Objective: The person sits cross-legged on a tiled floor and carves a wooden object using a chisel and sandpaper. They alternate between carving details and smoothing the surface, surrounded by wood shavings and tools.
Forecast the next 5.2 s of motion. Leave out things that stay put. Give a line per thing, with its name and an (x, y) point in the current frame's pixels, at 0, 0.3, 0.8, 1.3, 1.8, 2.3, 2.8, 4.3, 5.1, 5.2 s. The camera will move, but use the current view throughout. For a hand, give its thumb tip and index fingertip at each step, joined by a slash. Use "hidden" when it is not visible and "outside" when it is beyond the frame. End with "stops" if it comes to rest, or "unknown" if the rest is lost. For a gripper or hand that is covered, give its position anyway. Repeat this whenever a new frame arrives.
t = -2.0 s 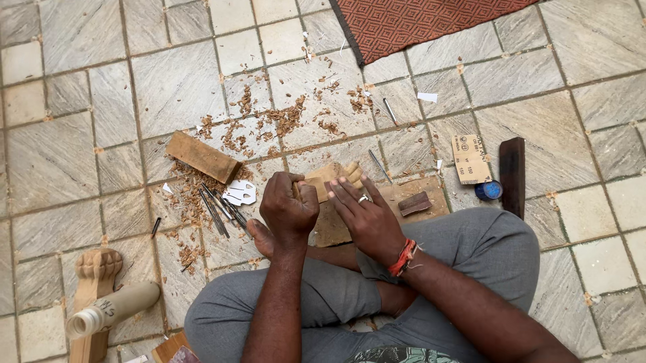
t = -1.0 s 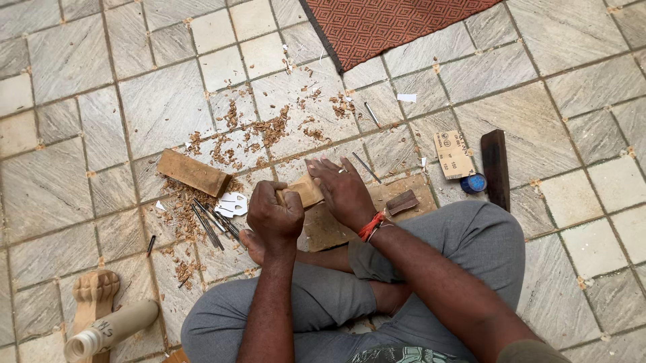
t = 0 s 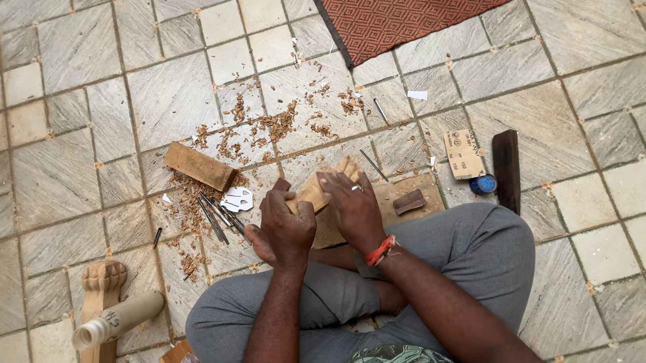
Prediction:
carved wooden paw-shaped leg: (317, 190) (334, 189) (348, 185) (349, 187) (347, 188) (353, 188) (354, 190) stops
flat reddish sandpaper piece: hidden (344, 163) (336, 196) hidden hidden hidden hidden (396, 175) (431, 158) (431, 158)
thin metal carving tool: (373, 165) (373, 165) (373, 165) (373, 165) (373, 165) (373, 165) (373, 165) (373, 165) (387, 166) (387, 162)
left hand: (299, 202)/(289, 198) (340, 216)/(316, 211) (361, 234)/(330, 206) (361, 236)/(330, 209) (371, 238)/(333, 208) (371, 237)/(331, 206) (372, 241)/(333, 211) stops
right hand: (328, 199)/(322, 182) (357, 164)/(344, 161) (353, 216)/(342, 196) (351, 217)/(341, 195) (353, 215)/(341, 193) (358, 207)/(345, 187) (360, 212)/(351, 191) (404, 168)/(403, 168) (397, 174)/(405, 169) (399, 167)/(407, 165)

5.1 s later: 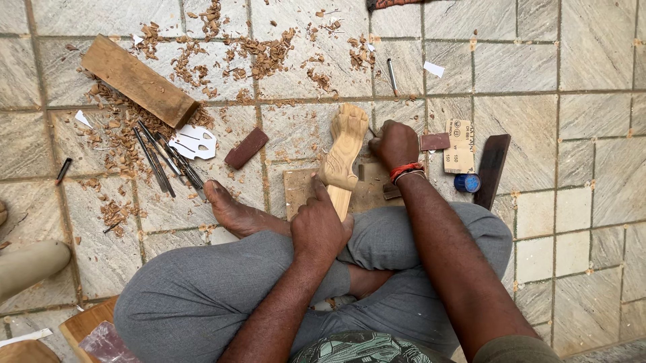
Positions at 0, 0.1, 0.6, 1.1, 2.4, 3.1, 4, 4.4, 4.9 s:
thin metal carving tool: (372, 133) (376, 129) (386, 119) (372, 130) (380, 136) (376, 135) (373, 136) (361, 151) (354, 148)
right hand: (373, 142)/(384, 139) (379, 136)/(388, 136) (369, 128)/(370, 123) (359, 136)/(363, 132) (362, 138)/(365, 135) (359, 138)/(364, 134) (374, 137)/(371, 135) (362, 162)/(361, 152) (359, 168)/(358, 151)

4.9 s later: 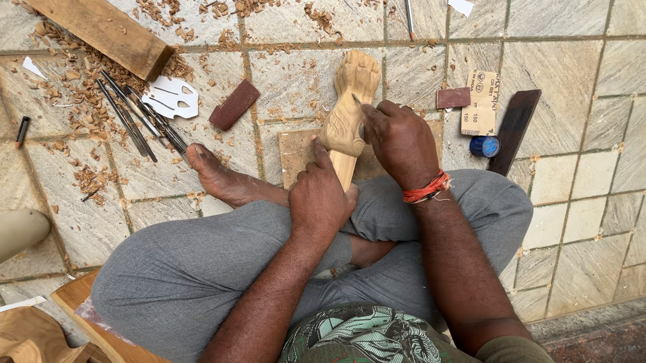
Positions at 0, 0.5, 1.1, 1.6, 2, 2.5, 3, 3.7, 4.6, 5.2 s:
thin metal carving tool: (360, 104) (356, 102) (359, 101) (367, 93) (379, 86) (377, 98) (371, 101) (359, 100) stops
right hand: (365, 126)/(364, 104) (361, 129)/(361, 106) (365, 125)/(363, 102) (370, 105)/(367, 91) (381, 94)/(374, 82) (376, 101)/(378, 94) (378, 111)/(377, 102) (368, 109)/(367, 103) (367, 106)/(364, 103) (360, 111)/(359, 102)

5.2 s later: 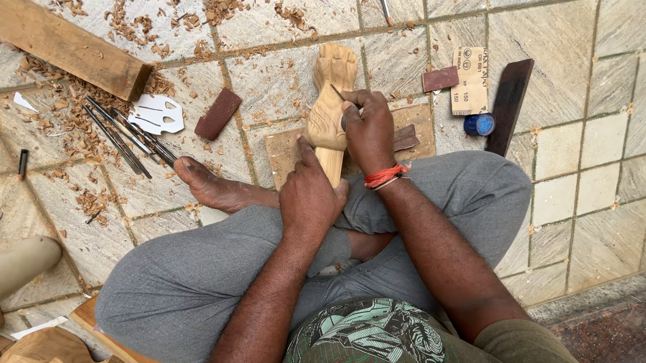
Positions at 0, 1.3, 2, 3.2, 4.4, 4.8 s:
thin metal carving tool: (340, 95) (340, 82) (342, 86) (344, 84) hidden (355, 89)
right hand: (347, 107)/(346, 97) (349, 84)/(345, 81) (350, 82)/(352, 81) (352, 81)/(348, 78) (357, 78)/(355, 81) (364, 87)/(363, 84)

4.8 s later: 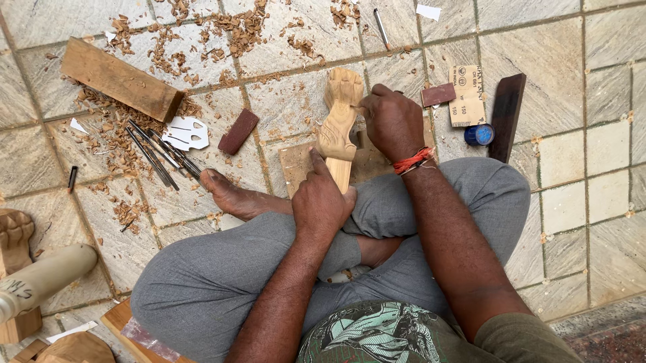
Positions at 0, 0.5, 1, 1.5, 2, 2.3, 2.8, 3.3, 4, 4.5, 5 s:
carved wooden paw-shaped leg: (339, 125) (340, 126) (341, 125) (342, 123) (344, 123) (349, 123) (349, 126) (348, 127) (352, 124) stops
folded dark brown sandpaper piece: (393, 154) (393, 154) (393, 154) (393, 154) (397, 155) (399, 114) (348, 115) (365, 108) (359, 103) (361, 101) (358, 89)
thin metal carving tool: (356, 109) (361, 104) (360, 109) (397, 60) stops
left hand: (351, 191)/(308, 150) (351, 191)/(308, 150) (353, 191)/(309, 149) (355, 191)/(311, 149) (357, 188)/(313, 148) (363, 190)/(316, 150) (363, 188)/(319, 149) (364, 188)/(319, 149) (369, 185)/(324, 145) stops
right hand: (365, 107)/(364, 104) (365, 108)/(366, 104) (360, 109)/(364, 107) (403, 65)/(402, 61) (414, 146)/(404, 129) (395, 119)/(400, 103) (368, 89)/(372, 83) (382, 100)/(387, 87) (376, 91)/(380, 91) (374, 91)/(380, 90) (371, 81)/(376, 81)

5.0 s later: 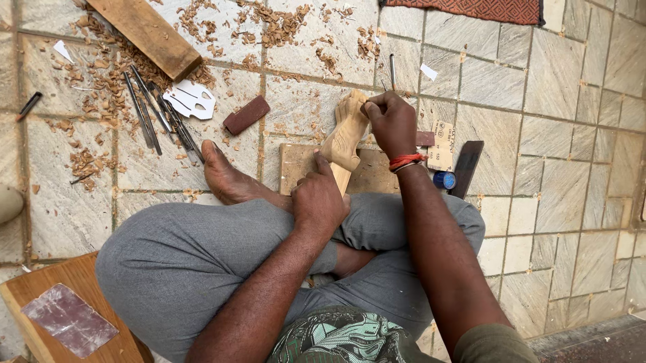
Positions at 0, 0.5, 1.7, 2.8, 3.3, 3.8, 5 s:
flat reddish sandpaper piece: (425, 138) (425, 138) (416, 143) (365, 140) (362, 145) (360, 150) (345, 120)
folded dark brown sandpaper piece: (364, 109) (359, 111) (405, 175) stops
right hand: (366, 108)/(370, 110) (365, 108)/(368, 110) (425, 139)/(434, 131) (360, 148)/(359, 139) (356, 153)/(351, 132) (359, 149)/(355, 135) (348, 156)/(342, 134)

